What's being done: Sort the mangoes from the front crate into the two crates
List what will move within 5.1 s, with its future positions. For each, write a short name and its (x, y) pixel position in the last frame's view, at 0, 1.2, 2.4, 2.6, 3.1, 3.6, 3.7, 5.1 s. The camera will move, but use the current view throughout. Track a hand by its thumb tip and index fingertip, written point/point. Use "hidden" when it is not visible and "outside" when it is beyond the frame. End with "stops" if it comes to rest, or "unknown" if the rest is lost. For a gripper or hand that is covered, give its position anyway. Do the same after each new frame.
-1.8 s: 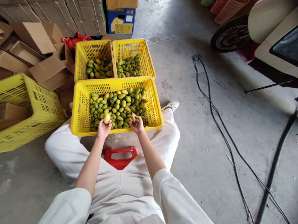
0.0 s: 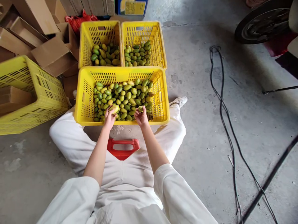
large yellow-green mango: (114, 110) (111, 112) (110, 111) (112, 110) (109, 112) (111, 112) (112, 111) (110, 116)
left hand: (114, 108)/(111, 106) (106, 109)/(109, 107) (108, 105)/(110, 107) (111, 106)/(110, 108) (105, 105)/(109, 106) (107, 107)/(110, 104) (108, 107)/(111, 104) (110, 108)/(110, 109)
right hand: (141, 103)/(140, 108) (141, 103)/(138, 108) (143, 102)/(138, 106) (140, 105)/(138, 105) (139, 103)/(139, 107) (135, 109)/(138, 106) (135, 109)/(137, 105) (138, 105)/(139, 108)

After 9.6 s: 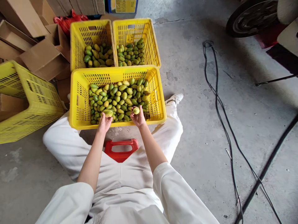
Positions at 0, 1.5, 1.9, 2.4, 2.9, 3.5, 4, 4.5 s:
large yellow-green mango: (108, 113) (103, 117) (103, 116) (107, 114) (107, 116) (109, 114) (105, 116) (108, 114)
left hand: (103, 107)/(107, 111) (96, 109)/(103, 110) (97, 109)/(103, 113) (101, 107)/(106, 111) (104, 108)/(107, 112) (105, 109)/(108, 109) (101, 109)/(106, 111) (104, 111)/(107, 108)
right hand: (138, 103)/(135, 107) (140, 105)/(139, 106) (139, 105)/(138, 106) (140, 105)/(140, 108) (139, 107)/(139, 105) (138, 106)/(137, 106) (138, 107)/(138, 107) (134, 108)/(134, 104)

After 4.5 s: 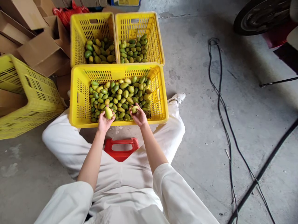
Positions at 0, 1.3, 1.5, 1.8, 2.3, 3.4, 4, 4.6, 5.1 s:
large yellow-green mango: (109, 113) (107, 114) (108, 113) (108, 111) (104, 113) (92, 112) (98, 112) (103, 113) (103, 112)
small green mango: (135, 110) (136, 111) (133, 110) (135, 109) (130, 110) (138, 106) (144, 108) (140, 110) (137, 110)
left hand: (105, 109)/(107, 106) (107, 109)/(107, 108) (107, 108)/(107, 109) (105, 106)/(108, 108) (99, 106)/(105, 108) (85, 105)/(91, 108) unknown
right hand: (135, 107)/(136, 103) (137, 105)/(138, 105) (134, 107)/(135, 104) (136, 103)/(135, 104) (124, 108)/(128, 110) (139, 103)/(140, 105) (139, 106)/(142, 107) (136, 109)/(138, 107) (133, 108)/(136, 106)

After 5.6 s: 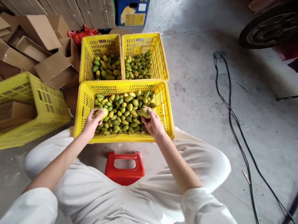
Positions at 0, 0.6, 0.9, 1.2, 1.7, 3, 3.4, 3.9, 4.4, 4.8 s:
large yellow-green mango: (102, 114) (105, 102) (100, 104) (104, 104) (101, 99) (100, 96) (94, 94) stops
small green mango: (145, 113) (144, 106) (141, 106) (144, 105) (145, 104) (145, 104) (147, 104) (152, 105) (148, 104) (148, 101)
left hand: (105, 113)/(101, 113) (103, 98)/(102, 99) (99, 95)/(103, 100) (101, 96)/(107, 100) (99, 92)/(102, 98) (98, 92)/(99, 94) (90, 88)/(91, 90) (91, 90)/(92, 89) (89, 88)/(92, 88) (92, 90)/(94, 90)
right hand: (146, 110)/(143, 110) (140, 101)/(142, 106) (140, 101)/(138, 103) (143, 99)/(143, 103) (145, 100)/(145, 98) (144, 95)/(142, 102) (146, 96)/(146, 99) (151, 95)/(150, 100) (148, 96)/(147, 98) (149, 94)/(148, 98)

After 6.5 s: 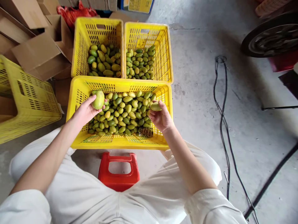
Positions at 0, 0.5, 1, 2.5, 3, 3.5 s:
large yellow-green mango: (98, 100) (91, 87) hidden hidden hidden hidden
small green mango: (156, 107) (159, 107) (157, 109) (145, 118) (139, 49) hidden
left hand: (96, 96)/(100, 96) (99, 99)/(97, 97) (100, 106)/(98, 99) (91, 121)/(91, 117) (99, 122)/(100, 119) (98, 120)/(99, 118)
right hand: (156, 99)/(155, 103) (161, 94)/(157, 103) (156, 97)/(154, 105) (142, 115)/(146, 115) (150, 68)/(151, 69) (142, 136)/(140, 137)

